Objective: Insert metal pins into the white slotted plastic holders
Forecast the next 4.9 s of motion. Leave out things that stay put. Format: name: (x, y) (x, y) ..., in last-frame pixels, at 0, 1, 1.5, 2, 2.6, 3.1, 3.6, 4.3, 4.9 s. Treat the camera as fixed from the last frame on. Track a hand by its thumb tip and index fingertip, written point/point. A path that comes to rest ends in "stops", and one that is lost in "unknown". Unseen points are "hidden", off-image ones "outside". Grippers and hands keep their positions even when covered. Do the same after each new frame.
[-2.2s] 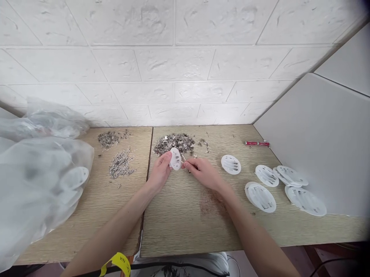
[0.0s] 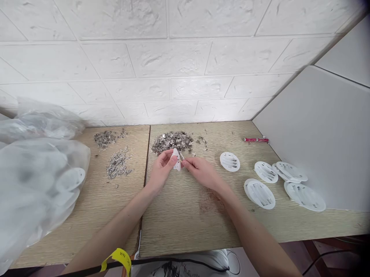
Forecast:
thin wooden stick: hidden hidden hidden hidden hidden hidden hidden (189, 162) (194, 169)
left hand: (176, 155)/(176, 151) (177, 156)/(175, 153) (179, 157)/(177, 154) (178, 157)/(177, 154) (179, 157)/(177, 155) (180, 158)/(177, 154) (183, 159)/(178, 155) (177, 158)/(179, 154) (174, 155)/(177, 152)
right hand: (183, 161)/(184, 171) (183, 161)/(189, 172) (183, 163)/(187, 173) (184, 163)/(188, 173) (185, 163)/(192, 173) (185, 162)/(189, 172) (186, 162)/(191, 172) (186, 162)/(186, 173) (189, 153)/(188, 163)

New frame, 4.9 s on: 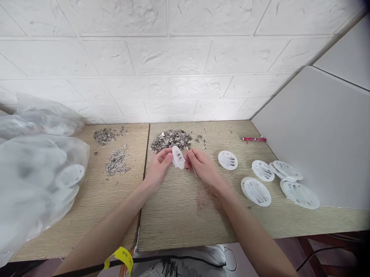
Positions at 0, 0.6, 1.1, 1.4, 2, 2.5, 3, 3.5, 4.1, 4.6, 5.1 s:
white slotted plastic holder: (178, 157) (177, 162) (173, 162) (176, 174) (172, 202) (172, 210) (172, 212) (171, 209) (257, 163) (266, 169) (274, 174)
thin wooden stick: (193, 167) (191, 156) (188, 165) (185, 170) (181, 180) (178, 182) (182, 188) (187, 190) (270, 151) hidden hidden
left hand: (173, 152)/(176, 150) (178, 158)/(176, 156) (174, 163)/(175, 163) (175, 172)/(178, 172) (169, 190)/(171, 190) (171, 200)/(172, 201) (168, 199)/(170, 197) (179, 194)/(178, 195) (158, 181)/(160, 175) (157, 185)/(161, 182) (159, 185)/(162, 186)
right hand: (188, 151)/(186, 161) (182, 155)/(184, 156) (180, 162)/(178, 161) (182, 173)/(179, 172) (178, 189)/(183, 193) (181, 199)/(182, 201) (182, 197)/(185, 200) (179, 192)/(181, 197) (253, 148)/(250, 151) unknown

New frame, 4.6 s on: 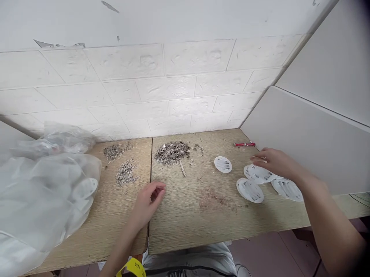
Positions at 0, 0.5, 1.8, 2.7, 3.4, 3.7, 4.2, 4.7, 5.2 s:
white slotted plastic holder: (250, 167) (259, 172) stops
white slotted plastic holder: (223, 164) (218, 164) (158, 164) (162, 164) (167, 170) (166, 168) stops
white slotted plastic holder: hidden hidden (242, 175) (254, 187) stops
thin wooden stick: hidden hidden hidden hidden (175, 155) (178, 155) (182, 156) (182, 157) (179, 158)
left hand: (163, 190)/(166, 188) (164, 190)/(167, 191) (163, 163)/(161, 162) (162, 160)/(165, 161) (169, 163)/(171, 165) (169, 163)/(171, 165) (169, 165)/(169, 164) stops

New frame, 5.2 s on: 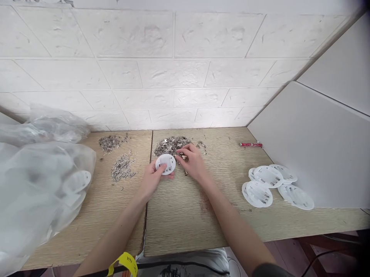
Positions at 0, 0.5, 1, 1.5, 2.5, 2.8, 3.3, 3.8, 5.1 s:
white slotted plastic holder: (165, 164) (160, 161) (160, 161) (160, 161) (161, 161) (161, 161) (161, 160) (159, 159) (155, 160)
left hand: (169, 162)/(169, 158) (164, 162)/(154, 148) (163, 162)/(156, 151) (164, 161)/(158, 152) (164, 161)/(159, 154) (165, 161)/(160, 154) (167, 160)/(167, 158) (168, 161)/(167, 162) (164, 159)/(162, 159)
right hand: (178, 156)/(176, 153) (183, 152)/(179, 153) (178, 159)/(174, 158) (178, 160)/(175, 159) (186, 147)/(182, 144) (186, 147)/(187, 144) (171, 160)/(169, 159) (170, 161)/(167, 159) (174, 156)/(171, 155)

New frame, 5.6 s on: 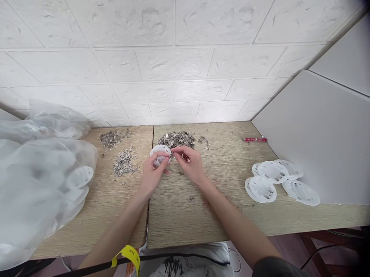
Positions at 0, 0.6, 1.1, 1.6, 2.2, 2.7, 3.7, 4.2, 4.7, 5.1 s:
white slotted plastic holder: (160, 155) (160, 153) (157, 155) (159, 155) (169, 159) (171, 161) (170, 167) (169, 164) (166, 155) (166, 157)
thin wooden stick: (184, 156) hidden hidden hidden hidden hidden hidden hidden (180, 150) (177, 152)
left hand: (170, 157)/(169, 157) (169, 158)/(169, 158) (168, 156)/(167, 156) (168, 158)/(158, 142) (175, 164)/(170, 149) (178, 165)/(172, 153) (172, 159)/(171, 159) (171, 159)/(170, 152) (159, 150)/(167, 149) (161, 152)/(165, 150)
right hand: (175, 153)/(171, 151) (173, 153)/(171, 153) (177, 151)/(176, 149) (177, 151)/(177, 150) (177, 151)/(176, 153) (177, 152)/(175, 154) (170, 158)/(172, 157) (172, 154)/(173, 155) (183, 144)/(176, 149) (175, 153)/(172, 154)

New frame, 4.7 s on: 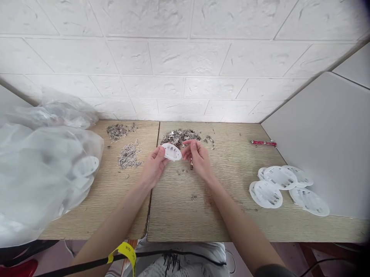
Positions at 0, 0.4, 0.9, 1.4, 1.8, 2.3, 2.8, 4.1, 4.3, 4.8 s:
white slotted plastic holder: (171, 152) (171, 153) (170, 156) (172, 160) (171, 158) (174, 160) (163, 150) (179, 206) (178, 204) (179, 197)
thin wooden stick: (186, 147) (182, 149) (181, 156) (179, 156) (181, 157) (180, 157) (199, 177) hidden hidden hidden
left hand: (165, 146)/(172, 145) (167, 147)/(170, 146) (168, 148)/(170, 148) (175, 152)/(173, 152) (170, 148)/(172, 152) (175, 151)/(174, 153) (158, 144)/(161, 143) (182, 202)/(182, 196) (180, 197)/(179, 194) (181, 195)/(178, 192)
right hand: (189, 141)/(181, 146) (180, 150)/(177, 150) (177, 156)/(175, 156) (178, 158)/(178, 163) (179, 157)/(176, 158) (178, 157)/(175, 159) (190, 178)/(185, 184) (184, 198)/(186, 201) (184, 197)/(186, 200) (184, 193)/(192, 194)

